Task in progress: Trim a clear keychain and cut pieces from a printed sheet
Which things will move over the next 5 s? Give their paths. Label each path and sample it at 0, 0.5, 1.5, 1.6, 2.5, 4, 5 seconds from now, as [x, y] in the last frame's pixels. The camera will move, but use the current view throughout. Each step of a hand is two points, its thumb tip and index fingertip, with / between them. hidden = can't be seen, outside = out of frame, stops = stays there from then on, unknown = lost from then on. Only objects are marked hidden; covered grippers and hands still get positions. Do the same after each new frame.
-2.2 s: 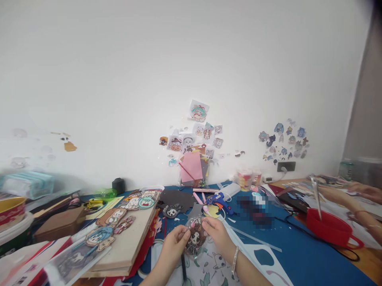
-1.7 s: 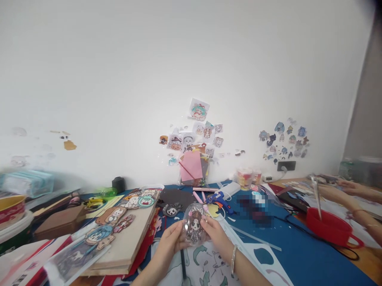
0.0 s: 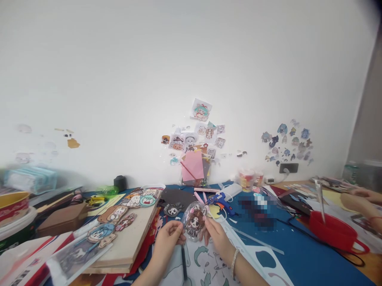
clear keychain with brown-haired character: [195, 220] [193, 225] [190, 231] [190, 231] [199, 234] [178, 227] [186, 240]
left hand: [186, 223]/[183, 228] [188, 224]/[186, 230] [191, 228]/[192, 228] [191, 228]/[192, 229] [190, 241]/[200, 230] [166, 213]/[182, 208] [189, 232]/[182, 222]
right hand: [205, 217]/[201, 231] [202, 221]/[205, 237] [197, 232]/[203, 244] [198, 231]/[200, 243] [200, 234]/[196, 214] [205, 240]/[193, 219] [194, 246]/[189, 238]

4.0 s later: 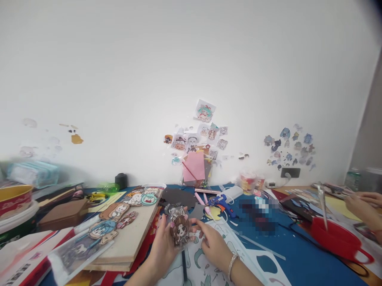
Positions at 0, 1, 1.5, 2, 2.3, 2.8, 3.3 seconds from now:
clear keychain with brown-haired character: [180, 227] [186, 241] [192, 239] [191, 239] [192, 238] [192, 238] [189, 240]
white-edged packet with purple character: [80, 249] [80, 249] [80, 249] [65, 263] [59, 261] [75, 237] hidden
blue-haired character cutout: [103, 228] [103, 228] [103, 228] [107, 228] [110, 227] [114, 227] [116, 227]
left hand: [168, 212]/[184, 208] [190, 233]/[183, 222] [162, 215]/[161, 209] [129, 227]/[121, 217] [130, 236]/[127, 208] [119, 235]/[122, 207] [114, 215]/[120, 208]
right hand: [205, 241]/[194, 220] [195, 247]/[190, 238] [203, 228]/[197, 232] [203, 228]/[197, 228] [203, 228]/[197, 227] [203, 227]/[197, 227] [201, 228]/[197, 236]

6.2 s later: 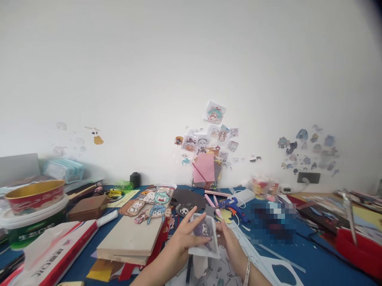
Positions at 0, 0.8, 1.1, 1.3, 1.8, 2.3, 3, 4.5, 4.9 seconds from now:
white-edged packet with purple character: [204, 236] [205, 227] [206, 227] [205, 227] [205, 229] [206, 229] [209, 228] [209, 244] [207, 239]
left hand: [204, 239]/[208, 227] [197, 227]/[196, 231] [197, 228]/[197, 233] [198, 227]/[195, 232] [198, 230]/[192, 238] [195, 227]/[189, 235] [203, 240]/[204, 227] [209, 270]/[209, 231] [206, 240]/[208, 238]
right hand: [218, 220]/[209, 231] [214, 224]/[211, 230] [215, 224]/[215, 231] [214, 225]/[211, 228] [216, 222]/[212, 228] [217, 221]/[214, 228] [217, 219]/[211, 222] [214, 247]/[204, 220] [211, 248]/[204, 217]

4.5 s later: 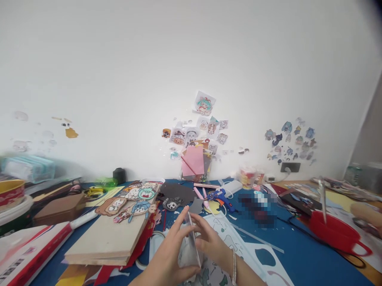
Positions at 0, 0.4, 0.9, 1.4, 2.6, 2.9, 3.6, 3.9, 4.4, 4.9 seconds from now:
white-edged packet with purple character: [194, 238] [192, 234] [191, 234] [189, 233] [191, 237] [194, 239] [187, 215] stops
left hand: [193, 264]/[194, 226] [190, 235]/[193, 233] [192, 237]/[195, 231] [190, 237]/[194, 220] [188, 230]/[190, 223] [191, 233]/[193, 225] [183, 223]/[180, 231] [182, 226]/[178, 231] [183, 226]/[178, 234] [185, 227]/[181, 232]
right hand: [198, 242]/[189, 215] [195, 243]/[190, 212] [193, 243]/[188, 213] [192, 238]/[189, 212] [206, 216]/[200, 235] [206, 214]/[199, 229] [201, 217]/[195, 225] [199, 220]/[202, 237] [200, 218]/[200, 235] [200, 217]/[203, 234]

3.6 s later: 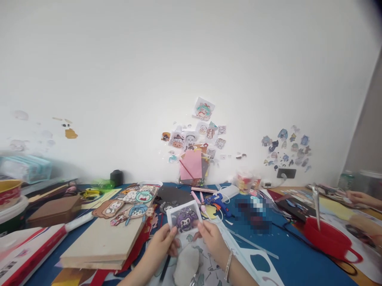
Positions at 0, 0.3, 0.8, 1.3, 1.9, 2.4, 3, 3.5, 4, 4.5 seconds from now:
white-edged packet with purple character: [184, 218] [184, 219] [185, 219] [186, 219] [185, 218] [188, 222] [185, 218] [183, 219] [185, 233] [184, 236]
left hand: [180, 226]/[177, 234] [179, 230]/[175, 234] [180, 230]/[174, 237] [182, 230]/[177, 236] [179, 226]/[180, 229] [183, 232]/[185, 228] [178, 224]/[175, 219] [176, 221]/[175, 231] [178, 224]/[182, 222] [185, 237]/[183, 232]
right hand: [198, 221]/[192, 229] [196, 224]/[198, 241] [197, 222]/[196, 239] [197, 221]/[199, 239] [203, 218]/[194, 235] [197, 229]/[194, 248] [197, 227]/[197, 245] [194, 227]/[199, 242] [198, 222]/[200, 236] [193, 230]/[193, 234]

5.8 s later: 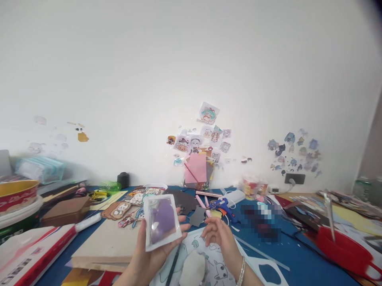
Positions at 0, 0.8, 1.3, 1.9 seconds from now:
white-edged packet with purple character: [162, 222] [191, 238] [193, 224] [183, 211]
left hand: [145, 216]/[177, 208] [182, 251]/[189, 220] [183, 226]/[185, 240] [172, 217]/[171, 229]
right hand: [217, 215]/[206, 222] [203, 230]/[205, 241] [208, 221]/[209, 234] [194, 280]/[186, 250]

